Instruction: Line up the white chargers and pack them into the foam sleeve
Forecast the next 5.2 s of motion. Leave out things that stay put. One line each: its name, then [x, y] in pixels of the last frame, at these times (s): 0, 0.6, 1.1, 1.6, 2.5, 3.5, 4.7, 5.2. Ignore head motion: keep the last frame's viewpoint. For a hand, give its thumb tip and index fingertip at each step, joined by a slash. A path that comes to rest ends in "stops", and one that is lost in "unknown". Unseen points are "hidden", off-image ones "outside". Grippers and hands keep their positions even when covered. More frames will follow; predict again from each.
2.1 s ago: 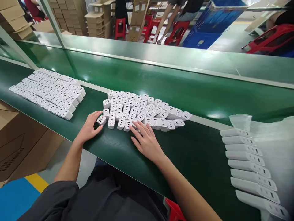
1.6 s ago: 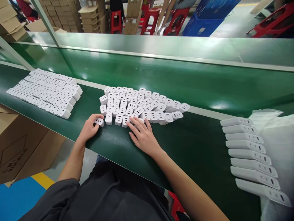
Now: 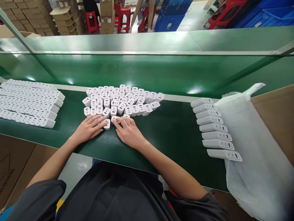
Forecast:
white charger: hidden hidden [105, 125] [115, 134] [110, 132] stops
white charger: [107, 124] [109, 125] [111, 125] [122, 135] [118, 133] [117, 133] [227, 171] [236, 166]
white charger: [114, 119] [116, 123] [117, 122] [130, 136] [125, 136] stops
white charger: [123, 121] [123, 122] [125, 123] [138, 137] [133, 138] stops
left hand: [102, 129]/[109, 122] [106, 131]/[110, 121] [110, 130]/[112, 119] [119, 138]/[124, 131] [117, 141]/[124, 127] [104, 135]/[114, 120] [108, 135]/[118, 119] [112, 137]/[118, 122]
right hand: [117, 128]/[112, 121] [129, 122]/[121, 119] [122, 127]/[118, 117] [132, 141]/[127, 130] [131, 147]/[128, 131] [129, 144]/[128, 126] [218, 163]/[258, 163] [198, 155]/[214, 148]

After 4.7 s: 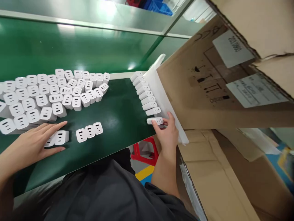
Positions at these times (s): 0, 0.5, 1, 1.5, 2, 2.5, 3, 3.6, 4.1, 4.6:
white charger: [50, 141] [55, 140] [60, 142] [65, 144] [65, 145] [60, 144] [63, 141] [70, 139] [73, 139] [59, 146]
white charger: [62, 138] [64, 137] [75, 141] [75, 140] [75, 140] [81, 140] [158, 127] [160, 123] stops
white charger: [81, 135] [81, 135] [82, 137] [82, 136] [82, 136] [82, 136] [82, 136] [82, 136] [80, 136] [65, 143]
white charger: [90, 131] [90, 131] [91, 134] [91, 133] [91, 133] [91, 133] [91, 133] [91, 133] [89, 133] [75, 141]
white charger: [98, 128] [98, 128] [97, 133] [99, 130] [98, 131] [98, 129] [98, 129] [98, 129] [98, 132] [86, 138]
left hand: [62, 145]/[67, 121] [67, 146]/[70, 124] [79, 147]/[79, 130] [67, 150]/[74, 127] [71, 149]/[76, 128] [68, 149]/[71, 123] [71, 148]/[76, 126] [80, 142]/[83, 124] [85, 143]/[85, 125] [77, 154]/[73, 122]
right hand: [151, 120]/[166, 111] [141, 122]/[148, 112] [89, 140]/[82, 128] [97, 136]/[90, 121] [94, 140]/[89, 123] [76, 148]/[70, 131] [153, 126]/[170, 118] [108, 140]/[109, 122] [95, 138]/[91, 126] [80, 148]/[70, 128]

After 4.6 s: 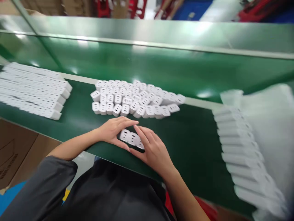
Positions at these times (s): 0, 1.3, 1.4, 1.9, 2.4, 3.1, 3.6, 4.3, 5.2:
white charger: [119, 134] [73, 87] [70, 84] hidden hidden hidden hidden hidden hidden
white charger: [125, 136] [74, 85] [70, 81] hidden hidden hidden hidden hidden hidden
white charger: [133, 139] [80, 84] [76, 80] [69, 79] [74, 85] [76, 87] [73, 85] hidden hidden
white charger: [141, 142] [86, 86] [81, 82] [80, 86] [82, 88] [82, 88] [79, 85] [76, 87] [72, 84]
left hand: [131, 150]/[138, 123] [82, 87]/[90, 90] [87, 89]/[92, 94] [93, 94]/[96, 99] [94, 94]/[95, 99] [95, 96]/[96, 101] [93, 90]/[97, 96] [93, 91]/[97, 97] [94, 94]/[96, 99]

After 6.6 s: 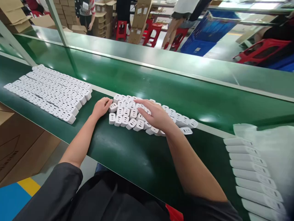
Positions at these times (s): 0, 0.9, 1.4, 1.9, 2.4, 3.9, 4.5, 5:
white charger: [112, 118] [115, 119] [116, 131] [124, 135] [124, 135] hidden [123, 133] [121, 133]
white charger: [119, 120] [119, 120] [119, 120] [129, 136] [130, 136] [132, 141] [127, 137] [127, 137]
white charger: [124, 122] [128, 123] [132, 135] [140, 139] [144, 140] [142, 143] [133, 141] [134, 141]
white charger: [131, 124] [137, 130] [142, 140] [152, 143] [159, 146] [158, 147] [145, 144] [144, 145]
left hand: [112, 100]/[111, 104] [117, 127]/[119, 117] [124, 142]/[129, 126] [135, 142]/[136, 131] [135, 143]/[138, 130] [142, 149]/[142, 137] [138, 128]/[132, 120] [136, 126]/[130, 122]
right hand: [137, 109]/[131, 103] [132, 130]/[129, 120] [137, 146]/[135, 131] [136, 144]/[141, 131] [151, 145]/[145, 130] [154, 152]/[149, 135] [134, 150]/[137, 134] [132, 148]/[134, 133]

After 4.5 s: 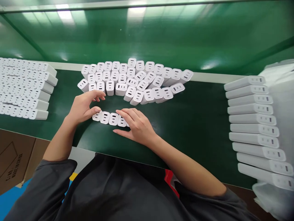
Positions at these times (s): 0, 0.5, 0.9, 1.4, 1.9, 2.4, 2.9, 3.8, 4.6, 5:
white charger: [97, 115] [95, 116] [97, 115] [99, 115] [97, 112] [98, 111] [99, 111] [99, 110] [111, 109] [118, 113]
white charger: [105, 117] [105, 117] [105, 117] [107, 117] [167, 109] [227, 72] hidden hidden [243, 77] [243, 77]
white charger: [113, 119] [112, 120] [112, 120] [112, 119] [182, 117] hidden hidden hidden [244, 87] [244, 87]
white charger: [122, 121] [121, 122] [121, 122] hidden hidden hidden hidden hidden [246, 97] [246, 97]
white charger: hidden hidden hidden hidden hidden hidden [241, 106] [241, 94] [249, 108] [249, 108]
left hand: [101, 108]/[104, 97] [99, 105]/[103, 100] [101, 116]/[100, 104] [100, 122]/[102, 111] [98, 117]/[100, 107] [100, 118]/[101, 107] [100, 117]/[102, 106] [100, 117]/[102, 106] [115, 117]/[116, 101] [124, 121]/[127, 105]
right hand: [114, 129]/[115, 111] [111, 128]/[111, 111] [112, 124]/[112, 112] [103, 124]/[108, 108] [160, 113]/[173, 99] [225, 71]/[245, 66] [213, 81]/[205, 74] [235, 95]/[249, 81] [153, 104]/[158, 87] [160, 119]/[159, 100]

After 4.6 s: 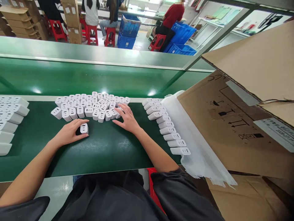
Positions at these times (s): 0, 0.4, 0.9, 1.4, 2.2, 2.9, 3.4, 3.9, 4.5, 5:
white charger: [84, 128] [90, 131] hidden hidden hidden hidden hidden hidden hidden hidden
white charger: [108, 115] [108, 115] [112, 125] [112, 126] [103, 134] hidden hidden hidden hidden [98, 133]
white charger: hidden [121, 127] [121, 128] [120, 130] [119, 128] [111, 133] [108, 133] [105, 133] stops
white charger: hidden [120, 119] [121, 118] [121, 118] [121, 118] [118, 123] [114, 131] [112, 131] stops
white charger: [102, 116] [102, 116] [102, 116] [102, 116] [102, 116] [102, 116] [102, 116] [109, 117] [112, 121] [125, 130]
white charger: [96, 114] [96, 114] [96, 114] [96, 114] [96, 114] [96, 114] [96, 114] [102, 116] [111, 123] [119, 130]
left hand: [88, 134]/[88, 122] [95, 137]/[96, 123] [112, 134]/[113, 121] [111, 132]/[112, 124] [111, 139]/[111, 127] [112, 136]/[113, 128] [113, 138]/[113, 125] [112, 138]/[111, 124] [113, 143]/[112, 120] [106, 141]/[108, 124]
right hand: [114, 121]/[114, 110] [119, 130]/[115, 117] [125, 134]/[120, 122] [119, 135]/[123, 128] [121, 134]/[116, 127] [123, 128]/[119, 123] [116, 133]/[114, 129] [116, 127]/[109, 118] [117, 129]/[111, 121] [117, 137]/[113, 128]

